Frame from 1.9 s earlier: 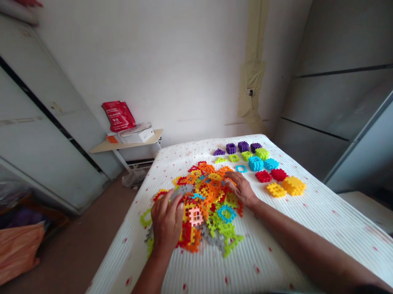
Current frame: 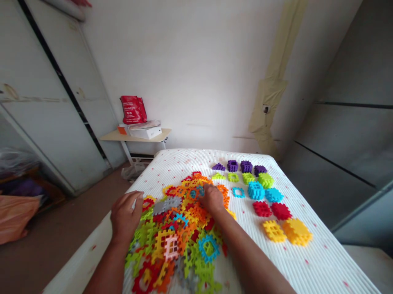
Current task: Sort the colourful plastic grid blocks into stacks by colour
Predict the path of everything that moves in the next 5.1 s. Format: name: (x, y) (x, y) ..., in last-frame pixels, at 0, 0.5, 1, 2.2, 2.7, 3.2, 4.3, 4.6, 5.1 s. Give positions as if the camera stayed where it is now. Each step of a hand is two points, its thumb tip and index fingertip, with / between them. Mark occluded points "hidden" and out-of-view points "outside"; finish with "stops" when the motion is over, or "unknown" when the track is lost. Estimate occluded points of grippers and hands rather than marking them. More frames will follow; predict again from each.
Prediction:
light blue square frame block: (197, 193) (201, 187) (217, 189) (236, 193) (236, 192) hidden (240, 194) (240, 194) hidden
light blue square frame block: hidden hidden (195, 197) (195, 197) (195, 197) hidden (211, 190) (213, 194) (239, 192)
left hand: (141, 198)/(143, 195) (141, 192)/(145, 190) (144, 196)/(147, 194) (149, 196)/(152, 193) (155, 196)/(158, 194) unknown
right hand: (202, 196)/(204, 191) (208, 187)/(206, 186) (224, 187)/(225, 183) (237, 195)/(241, 195) (236, 195)/(240, 194) (231, 191)/(230, 194) (213, 196)/(215, 187) (211, 199)/(211, 189) (234, 193)/(238, 190)

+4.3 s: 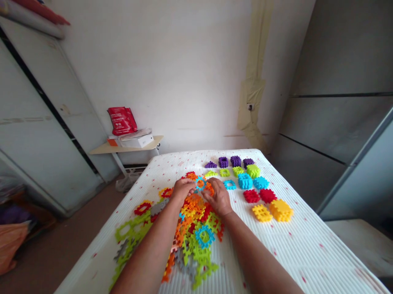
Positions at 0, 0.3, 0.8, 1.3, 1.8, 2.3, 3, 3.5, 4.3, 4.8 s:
light blue square frame block: (200, 184) (202, 186) (226, 182) (227, 184) (227, 184) (227, 184) (227, 184) (227, 184) hidden hidden
light blue square frame block: (204, 237) (204, 237) (204, 237) (204, 237) (204, 237) (207, 232) (192, 194) (192, 193) (227, 183) (223, 185)
left hand: (197, 183)/(196, 186) (199, 184)/(197, 186) (186, 198)/(188, 198) (187, 199)/(190, 197) (196, 191)/(200, 192) (204, 242)/(206, 245) (189, 192)/(189, 190) (187, 192)/(185, 187) (185, 195)/(187, 193) (178, 182)/(180, 180)
right hand: (205, 191)/(206, 182) (203, 194)/(203, 185) (225, 185)/(229, 183) (228, 187)/(232, 185) (226, 185)/(230, 183) (224, 184)/(225, 180) (198, 201)/(198, 188) (198, 199)/(197, 189) (228, 186)/(232, 184) (226, 185)/(228, 181)

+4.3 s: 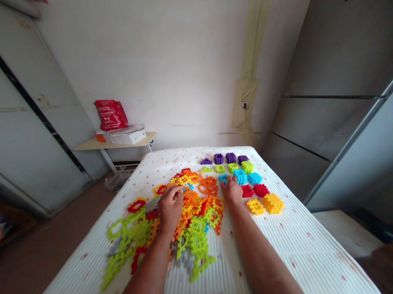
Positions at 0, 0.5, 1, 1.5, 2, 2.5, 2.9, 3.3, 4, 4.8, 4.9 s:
light blue square frame block: hidden (173, 213) (175, 214) (175, 212) (175, 196) (182, 191) (182, 194) (201, 179) (222, 177) stops
left hand: (181, 191)/(184, 189) (174, 178)/(176, 176) (171, 211)/(172, 214) (170, 213)/(174, 212) (170, 197)/(171, 195) (178, 191)/(175, 190) (179, 193)/(177, 192) (178, 190)/(176, 186) (179, 193)/(179, 192) (187, 187)/(187, 190) (190, 186)/(188, 189)
right hand: (223, 182)/(227, 180) (221, 181)/(224, 177) (220, 180)/(219, 177) (220, 180)/(219, 178) (219, 180)/(219, 179) (190, 199)/(189, 186) (187, 203)/(185, 191) (203, 187)/(204, 179) (223, 181)/(226, 178) (219, 180)/(218, 176) (219, 180)/(218, 176)

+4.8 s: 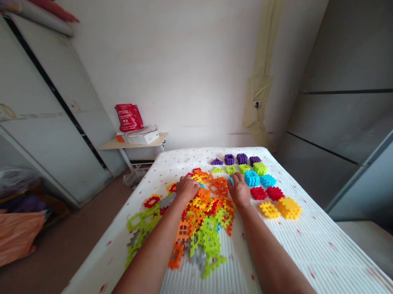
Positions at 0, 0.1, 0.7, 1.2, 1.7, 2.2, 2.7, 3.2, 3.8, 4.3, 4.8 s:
light blue square frame block: (200, 185) (201, 186) (200, 184) (198, 183) (198, 181) (201, 186) (199, 188) (198, 188) (219, 174) (235, 176) (235, 177)
left hand: (198, 186)/(199, 189) (201, 185)/(199, 188) (204, 187)/(201, 181) (199, 181)/(198, 181) (194, 184)/(193, 182) (195, 185)/(194, 186) (194, 186)/(193, 186) (193, 185)/(192, 186) (184, 185)/(183, 183) (181, 192)/(183, 189) (181, 192)/(183, 190)
right hand: (230, 180)/(229, 176) (231, 180)/(229, 176) (231, 180)/(229, 177) (229, 180)/(226, 179) (210, 192)/(209, 181) (204, 196)/(203, 183) (204, 196)/(202, 187) (205, 195)/(203, 184) (222, 182)/(222, 178) (236, 181)/(237, 180) (236, 182)/(237, 180)

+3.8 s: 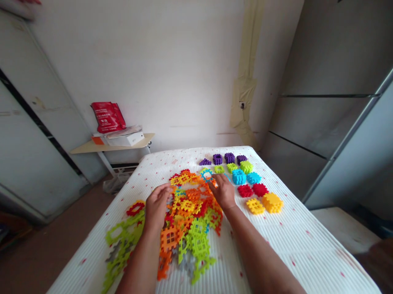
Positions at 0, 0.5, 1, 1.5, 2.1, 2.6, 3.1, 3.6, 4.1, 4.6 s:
light blue square frame block: (208, 175) (223, 176) (223, 177) (222, 177) (227, 177) stops
left hand: (170, 188)/(170, 186) (168, 197)/(170, 193) (167, 197)/(170, 193) (165, 196)/(169, 193) (175, 197)/(178, 189) (184, 195)/(180, 188) (185, 183)/(184, 184) (179, 196)/(185, 191) (184, 199)/(184, 192) (183, 187)/(182, 185)
right hand: (211, 182)/(210, 178) (225, 181)/(226, 179) (224, 181)/(226, 180) (222, 180)/(222, 178) (216, 181)/(214, 182) stops

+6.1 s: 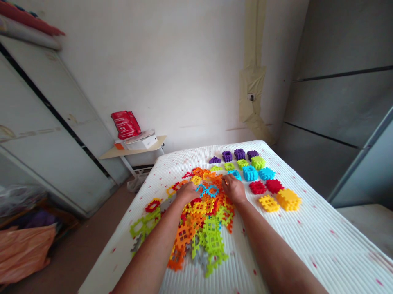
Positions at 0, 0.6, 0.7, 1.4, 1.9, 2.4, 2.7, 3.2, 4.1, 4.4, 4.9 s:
light blue square frame block: (212, 190) (212, 190) (212, 190) (228, 172) (232, 173) (232, 173) (231, 174) (232, 174) (232, 174) hidden hidden
light blue square frame block: (201, 189) (200, 191) (200, 190) (168, 191) (173, 192) (176, 192) (178, 191) (185, 190) (196, 199) (218, 173) (233, 172)
left hand: (198, 196)/(196, 193) (199, 194)/(197, 190) (199, 194)/(197, 191) (171, 190)/(170, 190) (172, 191)/(173, 192) (174, 190)/(177, 191) (172, 189)/(178, 187) (180, 193)/(181, 185) (198, 207)/(191, 182) (195, 202)/(186, 182) (194, 200)/(186, 183)
right hand: (224, 181)/(222, 182) (213, 192)/(215, 187) (212, 196)/(213, 190) (226, 177)/(230, 169) (230, 175)/(235, 170) (230, 176)/(234, 173) (229, 175)/(233, 170) (210, 184)/(207, 181) (203, 205)/(197, 193) (219, 180)/(220, 169) (232, 175)/(238, 168)

